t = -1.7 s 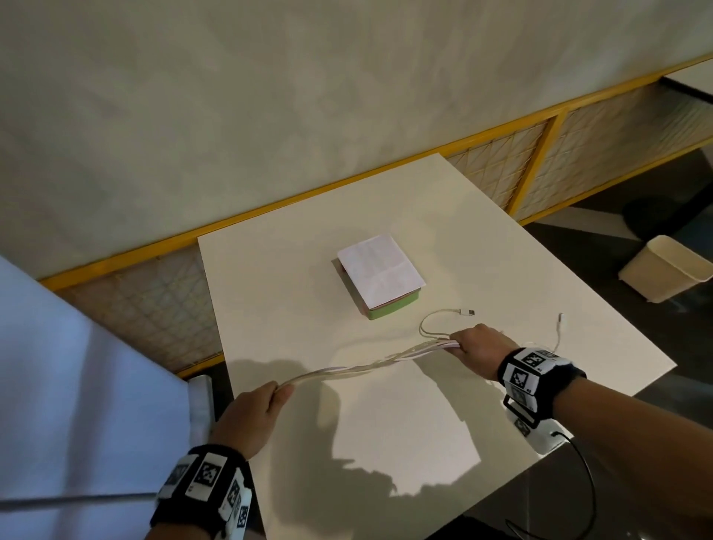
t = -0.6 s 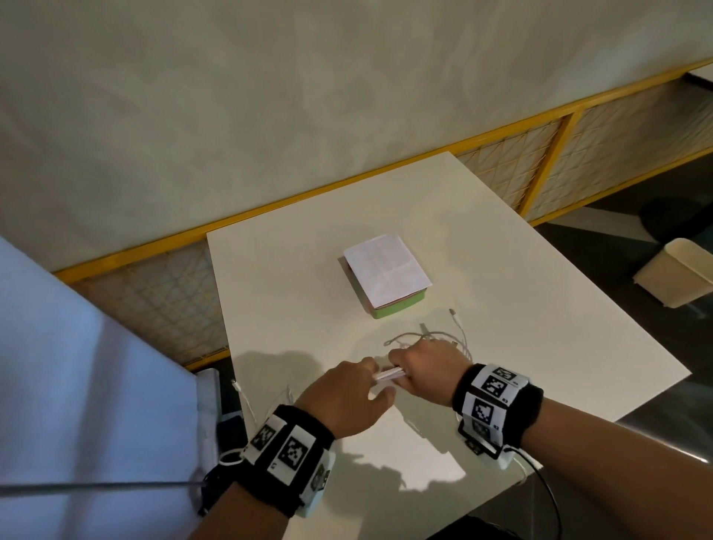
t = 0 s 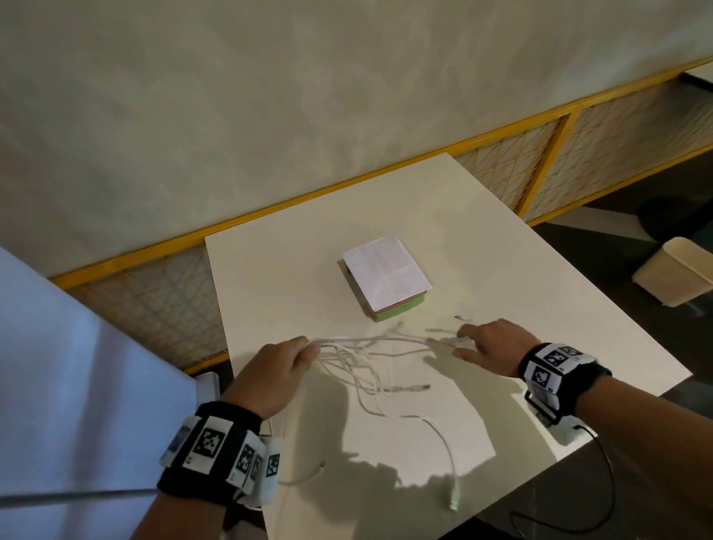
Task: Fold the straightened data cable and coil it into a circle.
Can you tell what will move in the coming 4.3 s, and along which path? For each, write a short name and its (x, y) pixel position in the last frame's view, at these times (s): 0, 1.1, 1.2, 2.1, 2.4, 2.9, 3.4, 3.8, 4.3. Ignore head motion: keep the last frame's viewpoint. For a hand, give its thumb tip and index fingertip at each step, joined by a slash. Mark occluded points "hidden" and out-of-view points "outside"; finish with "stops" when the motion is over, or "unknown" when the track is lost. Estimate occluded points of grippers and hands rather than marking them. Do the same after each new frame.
white data cable bundle: (359, 351) (361, 338) (369, 341) (367, 349) (354, 349) (383, 357) (388, 359) (373, 367) (354, 376)
left hand: (315, 344)/(300, 370) (333, 342)/(308, 367) (329, 346)/(310, 368) (332, 349)/(316, 374) (352, 354)/(339, 375) (322, 368)/(303, 390) (315, 367)/(308, 391) (360, 366)/(348, 383) (336, 397)/(313, 410)
right hand: (456, 346)/(461, 337) (384, 340)/(389, 342) (395, 336)/(398, 338) (428, 361)/(412, 301) (344, 358)/(347, 356) (444, 360)/(465, 366) (493, 354)/(506, 359) (390, 377)/(362, 322) (368, 360)/(392, 362)

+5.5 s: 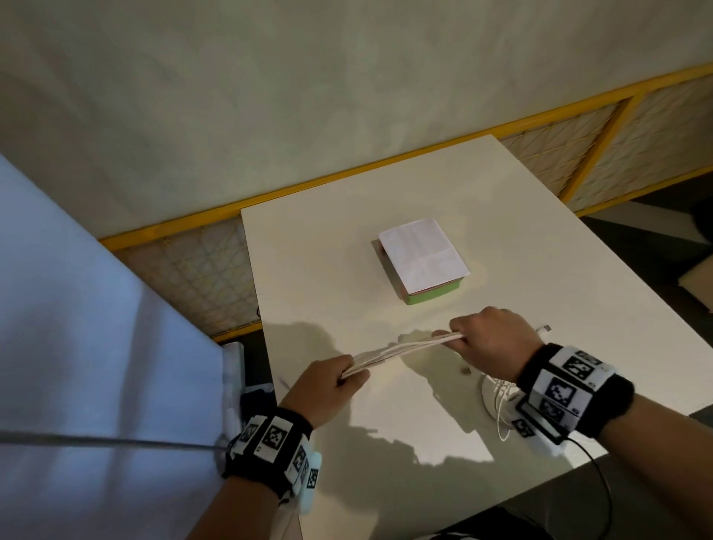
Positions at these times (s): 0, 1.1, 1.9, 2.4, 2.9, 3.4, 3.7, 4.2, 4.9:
white data cable bundle: (399, 350) (402, 331) (367, 349) (371, 332) (387, 329) (368, 320) (353, 315) (331, 345) (390, 371)
left hand: (370, 373)/(346, 387) (368, 364)/(359, 391) (392, 395)/(367, 368) (409, 360)/(401, 354) (411, 344)/(408, 354) (388, 326)/(386, 362) (377, 315)/(373, 359) (362, 350)/(345, 370) (414, 386)/(394, 400)
right hand: (433, 331)/(469, 345) (460, 349)/(455, 273) (379, 351)/(401, 354) (376, 303)/(397, 319) (379, 279)/(417, 306) (381, 289)/(374, 281) (375, 410)/(373, 402) (420, 380)/(411, 380) (392, 342)/(379, 311)

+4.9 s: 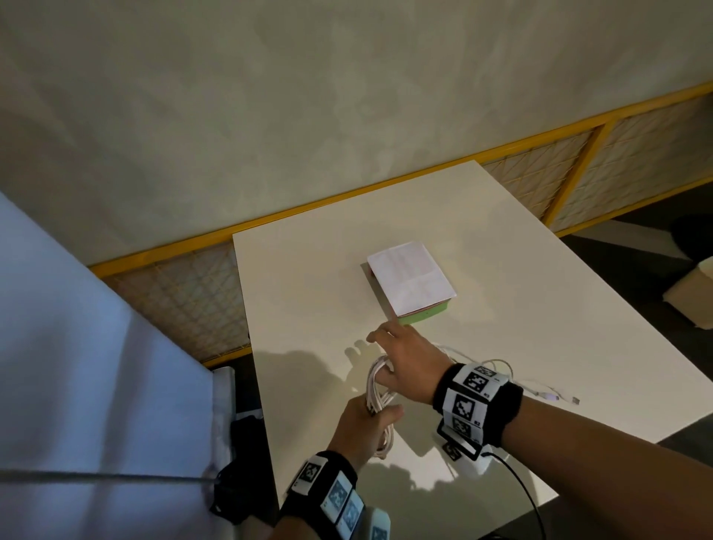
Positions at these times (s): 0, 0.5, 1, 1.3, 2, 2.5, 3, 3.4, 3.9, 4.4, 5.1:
white data cable bundle: (378, 395) (373, 387) (377, 371) (374, 365) (349, 354) (342, 376) (387, 395) (387, 402) (385, 385) (384, 369) (340, 373)
left hand: (402, 411)/(382, 425) (398, 406)/(395, 410) (405, 391)/(393, 407) (400, 387)/(397, 396) (374, 347)/(376, 373) (370, 378)/(357, 405) (415, 418)/(402, 424) (402, 435)/(397, 444) (418, 407)/(410, 382) (412, 389)/(407, 380) (370, 375)/(369, 376)
right hand: (379, 366)/(366, 335) (380, 364)/(363, 366) (382, 351)/(360, 347) (381, 347)/(354, 338) (390, 446)/(381, 441) (433, 391)/(430, 382) (396, 374)/(385, 334) (399, 376)/(383, 371) (388, 361)/(364, 358) (392, 353)/(367, 341) (403, 426)/(404, 425)

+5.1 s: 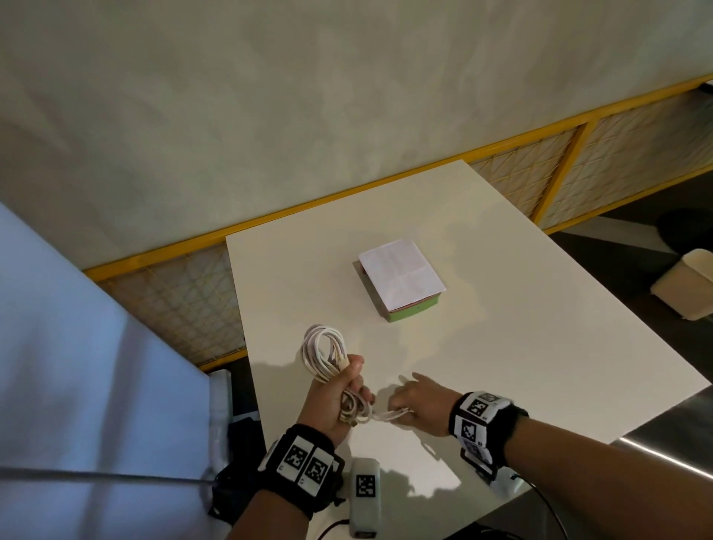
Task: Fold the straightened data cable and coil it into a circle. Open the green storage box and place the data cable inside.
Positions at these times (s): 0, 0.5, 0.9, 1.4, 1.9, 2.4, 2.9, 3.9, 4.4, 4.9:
white data cable bundle: (332, 365) (364, 391) (368, 395) (347, 391) (333, 347) (357, 282) (366, 287) (397, 311) (408, 320) (426, 324)
left hand: (360, 365)/(360, 366) (389, 398)/(394, 397) (396, 398)/(396, 414) (373, 386)/(374, 402) (355, 361)/(339, 375) (377, 285)/(370, 297) (384, 291)/(380, 302) (421, 311)/(427, 314) (429, 313)/(437, 317) (384, 300)/(381, 298)
right hand: (394, 415)/(396, 415) (387, 393)/(376, 360) (389, 395)/(346, 333) (335, 366)/(356, 336) (390, 353)/(398, 332) (431, 337)/(416, 303) (428, 330)/(419, 309) (408, 341)/(404, 311) (417, 350)/(419, 322) (438, 349)/(443, 334)

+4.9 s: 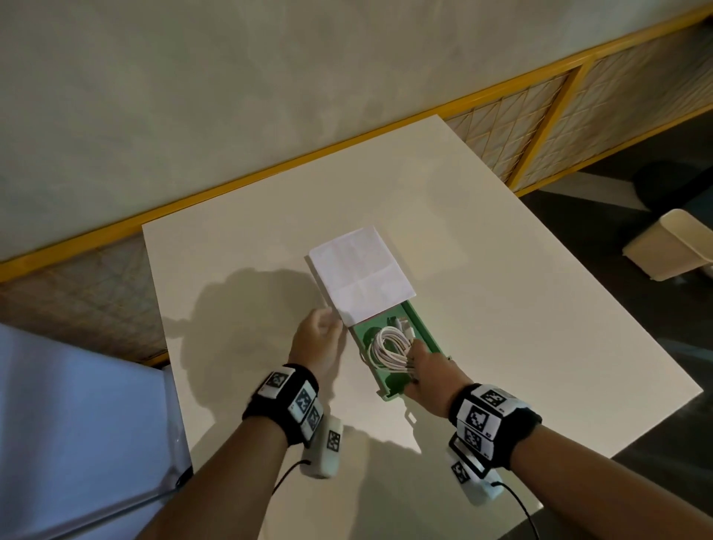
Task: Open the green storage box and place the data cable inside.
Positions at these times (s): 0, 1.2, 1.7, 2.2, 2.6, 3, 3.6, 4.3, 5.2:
white data cable bundle: (391, 347) (372, 323) (384, 326) (388, 319) stops
left hand: (339, 318)/(336, 312) (344, 312)/(338, 294) (345, 312)/(340, 295) (345, 317)/(340, 296) (345, 316)/(340, 295) (345, 316)/(339, 295) (345, 315)/(340, 294) (336, 302)/(326, 269) (337, 299)/(332, 275)
right hand: (405, 380)/(412, 358) (379, 334)/(391, 311) (390, 343)/(396, 321) (369, 360)/(382, 348) (385, 382)/(375, 353) (378, 372)/(360, 350) (375, 380)/(369, 355) (410, 335)/(422, 314) (393, 316)/(387, 314)

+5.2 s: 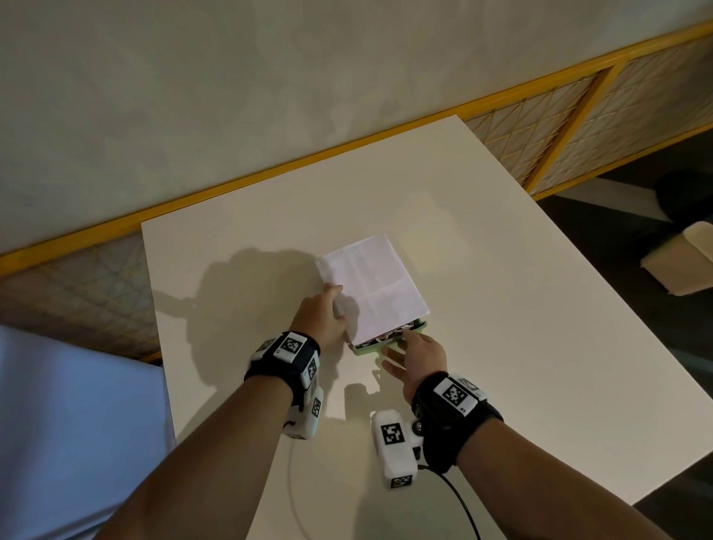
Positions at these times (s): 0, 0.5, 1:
left hand: (343, 314)/(338, 287) (330, 269)/(329, 251) (341, 268)/(333, 251)
right hand: (403, 335)/(397, 333) (410, 328)/(420, 330) (421, 326)/(409, 320)

